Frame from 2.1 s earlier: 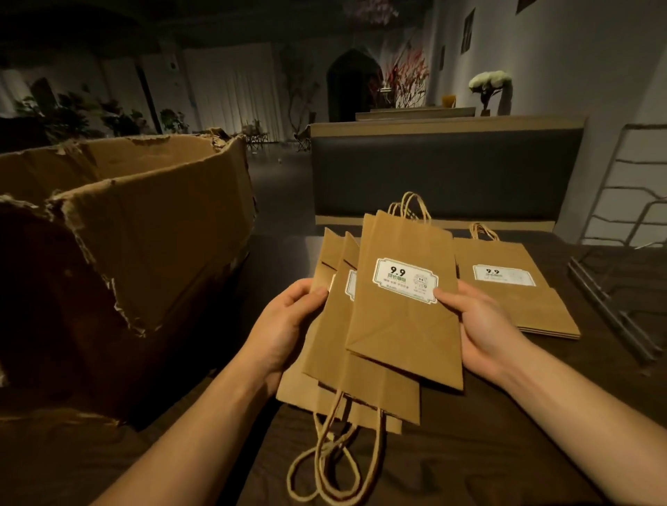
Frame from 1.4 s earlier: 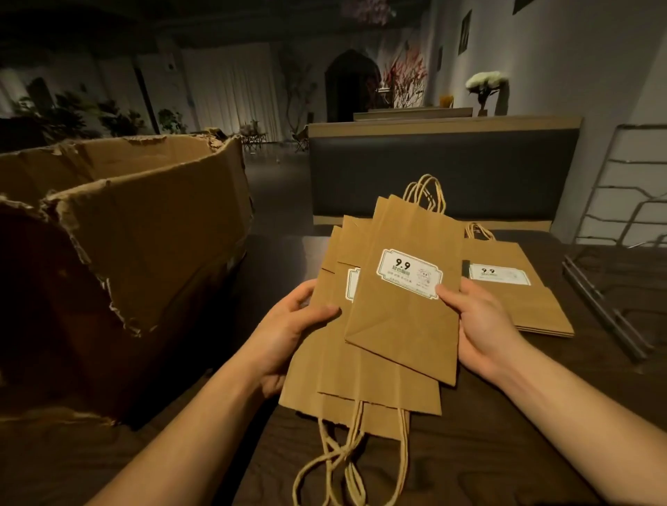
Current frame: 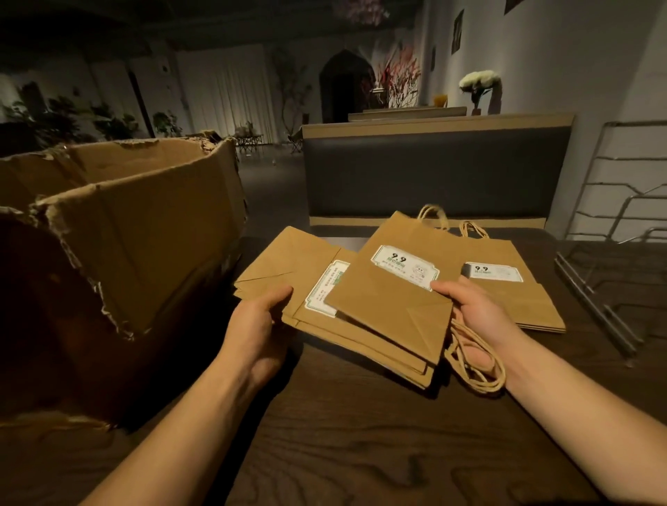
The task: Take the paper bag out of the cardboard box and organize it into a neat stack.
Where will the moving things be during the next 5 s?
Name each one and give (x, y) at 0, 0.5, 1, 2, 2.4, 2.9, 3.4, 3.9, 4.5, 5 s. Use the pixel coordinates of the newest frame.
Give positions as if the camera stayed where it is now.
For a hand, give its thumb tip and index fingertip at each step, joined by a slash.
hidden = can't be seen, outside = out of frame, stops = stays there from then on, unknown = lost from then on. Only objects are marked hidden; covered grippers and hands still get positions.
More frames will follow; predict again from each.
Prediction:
bunch of brown paper bags: (370, 297) (424, 288) (429, 286) (402, 256) (393, 236) (364, 253) (420, 233) (498, 278) (490, 275) (443, 276)
stack of brown paper bags: (503, 282) (503, 282) (503, 282) (503, 282) (503, 282) (503, 282) (503, 282) (503, 282) (517, 275) (464, 272)
left hand: (295, 286)/(294, 272) (282, 260)/(310, 275) (337, 332)/(347, 312) (362, 340)/(349, 261) (349, 309)/(350, 262) (352, 318)/(345, 272) (355, 326)/(348, 275) (355, 333)/(365, 299) (489, 298)/(463, 288) (422, 297)/(430, 288)
right hand: (430, 285)/(422, 274) (475, 259)/(464, 253) (469, 230)/(465, 218) (426, 259)/(427, 238) (426, 254)/(437, 211) (381, 305)/(385, 292) (436, 267)/(439, 232) (522, 289)/(539, 283) (502, 282)/(518, 280) (456, 286)/(468, 261)

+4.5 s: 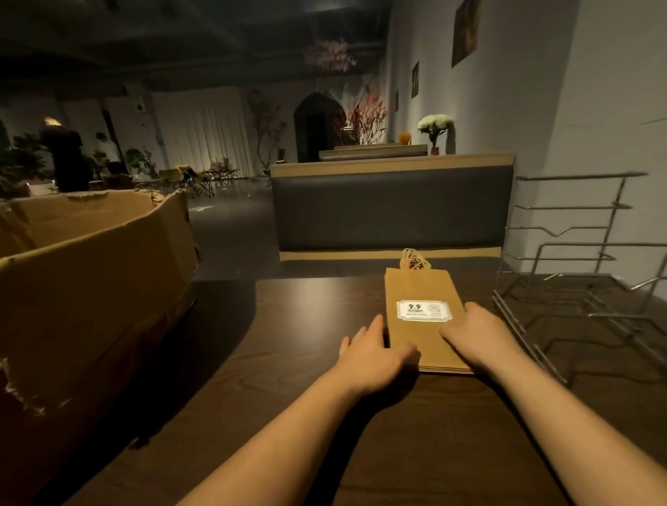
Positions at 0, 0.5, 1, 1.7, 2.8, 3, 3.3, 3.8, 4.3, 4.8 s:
bunch of brown paper bags: (425, 316) (382, 319) (376, 270) (369, 284) (368, 274) (369, 241) (370, 257) (368, 287) (371, 234) (366, 287)
stack of brown paper bags: (427, 326) (371, 324) (312, 277) (323, 299) (325, 316) (331, 286) (333, 307) (326, 322) (332, 288) (329, 336)
left hand: (419, 342)/(401, 330) (362, 342)/(369, 332) (349, 305)/(342, 273) (358, 320)/(341, 290) (357, 295)/(346, 274) (360, 269)/(338, 249) (362, 273)/(339, 251) (363, 316)/(352, 293) (361, 270)/(343, 252) (361, 315)/(345, 289)
right hand: (438, 322)/(454, 318) (394, 329)/(408, 302) (366, 312)/(387, 288) (362, 332)/(364, 313) (356, 298)/(376, 296) (361, 274)/(376, 266) (360, 279)/(372, 273) (358, 318)/(380, 304) (366, 278)/(376, 259) (357, 318)/(383, 303)

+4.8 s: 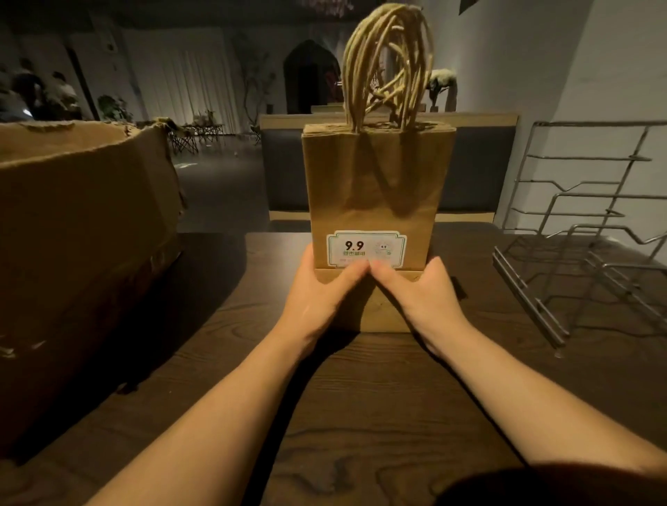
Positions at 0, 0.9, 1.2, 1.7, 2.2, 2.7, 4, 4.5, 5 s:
bunch of brown paper bags: (373, 232) (376, 217) (374, 227) (375, 226) (403, 250) (447, 278) hidden hidden hidden
stack of brown paper bags: (373, 232) (376, 217) (374, 227) (375, 226) (403, 253) (449, 284) hidden hidden hidden
left hand: (368, 260)/(349, 236) (366, 216)/(343, 200) (369, 289)/(344, 241) (365, 286)/(349, 243) (378, 287)/(362, 257) (430, 344)/(413, 272) outside outside outside
right hand: (365, 261)/(388, 252) (382, 217)/(399, 203) (369, 273)/(392, 244) (383, 276)/(384, 253) (422, 257)/(418, 248) (462, 280)/(489, 253) outside (46, 227)/(78, 221) (45, 209)/(8, 208)

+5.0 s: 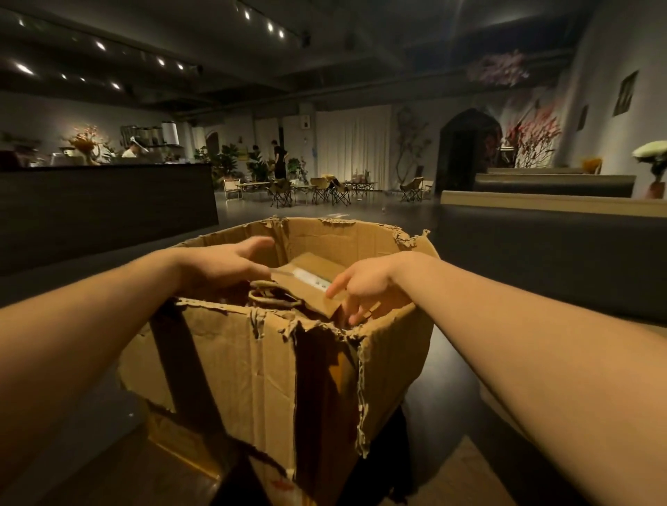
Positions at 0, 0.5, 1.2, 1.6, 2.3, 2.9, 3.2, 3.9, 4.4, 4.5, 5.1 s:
bunch of brown paper bags: (311, 284) (306, 278) (294, 274) (288, 262) (288, 260) (302, 252) (301, 243) (340, 106) (613, 286) (663, 373) (640, 450)
left hand: (268, 282)/(280, 247) (268, 288)/(295, 277) (257, 280)/(266, 266) (251, 265)/(262, 250) (247, 263)/(259, 251) (265, 252)/(274, 246) (278, 212)/(276, 215) (275, 164)/(283, 133) (498, 310)/(513, 292) (530, 386)/(541, 364) (619, 446)/(586, 418)
right hand: (353, 308)/(323, 298) (355, 317)/(324, 301) (353, 306)/(349, 303) (341, 306)/(314, 295) (313, 255)/(304, 255) (344, 245)/(346, 224) (348, 234)/(332, 222) (369, 146)/(379, 129) outside outside (662, 460)/(663, 424)

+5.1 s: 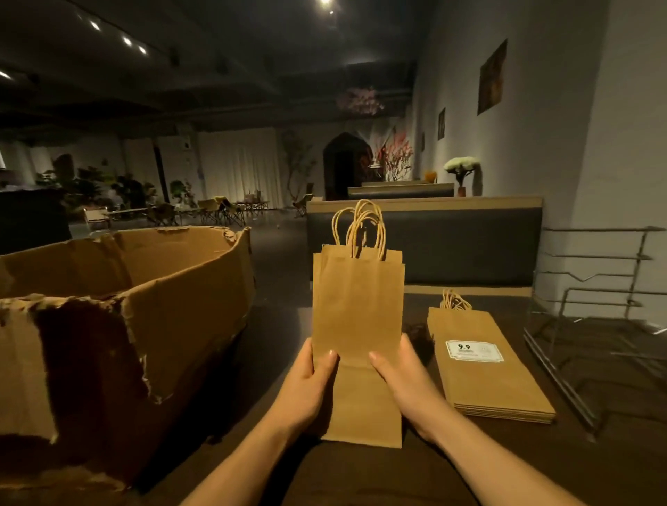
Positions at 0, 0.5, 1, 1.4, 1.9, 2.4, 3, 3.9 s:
bunch of brown paper bags: (357, 346) (366, 340) (346, 375) (354, 366) (349, 372) (352, 374) (361, 367) (371, 370)
left hand: (341, 346)/(338, 338) (376, 360)/(364, 335) (328, 378)/(337, 362) (312, 356)/(323, 355) (322, 363)/(324, 358) (312, 353)/(326, 357) (314, 359)/(320, 355) (308, 356)/(312, 341)
right hand: (367, 348)/(370, 327) (373, 344)/(362, 334) (359, 372)/(374, 333) (396, 347)/(387, 343) (385, 357)/(377, 352) (382, 361)/(372, 353) (418, 344)/(401, 339) (423, 336)/(399, 333)

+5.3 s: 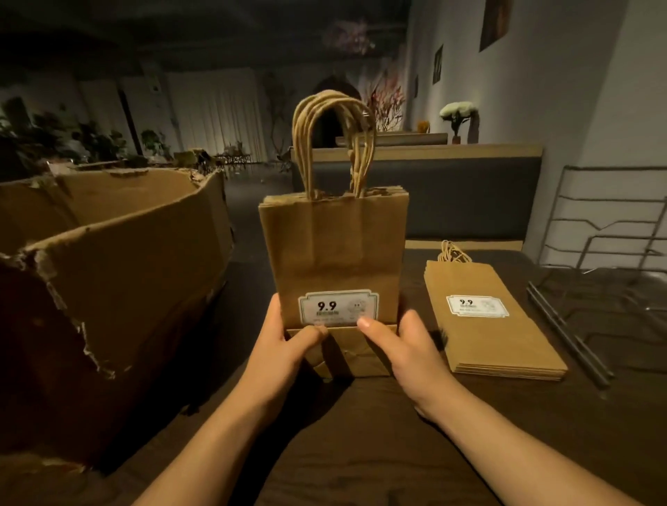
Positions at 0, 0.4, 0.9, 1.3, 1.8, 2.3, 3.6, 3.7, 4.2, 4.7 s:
bunch of brown paper bags: (338, 287) (338, 282) (339, 280) (337, 285) (334, 280) (334, 282) (454, 273) (477, 280) (495, 309) (494, 312)
left hand: (333, 328)/(314, 288) (328, 322)/(323, 299) (321, 326)/(325, 301) (304, 325)/(322, 305) (300, 320)/(322, 305) (301, 319)/(322, 304) (348, 342)/(337, 297) (348, 342)/(340, 300) (347, 342)/(344, 308) (343, 344)/(343, 309)
right hand: (359, 318)/(369, 311) (357, 322)/(364, 313) (362, 317)/(361, 313) (362, 319)/(358, 316) (362, 318)/(360, 320) (359, 319)/(352, 311) (465, 280)/(461, 257) (484, 284)/(477, 261) (504, 314)/(512, 286) (502, 316)/(516, 288)

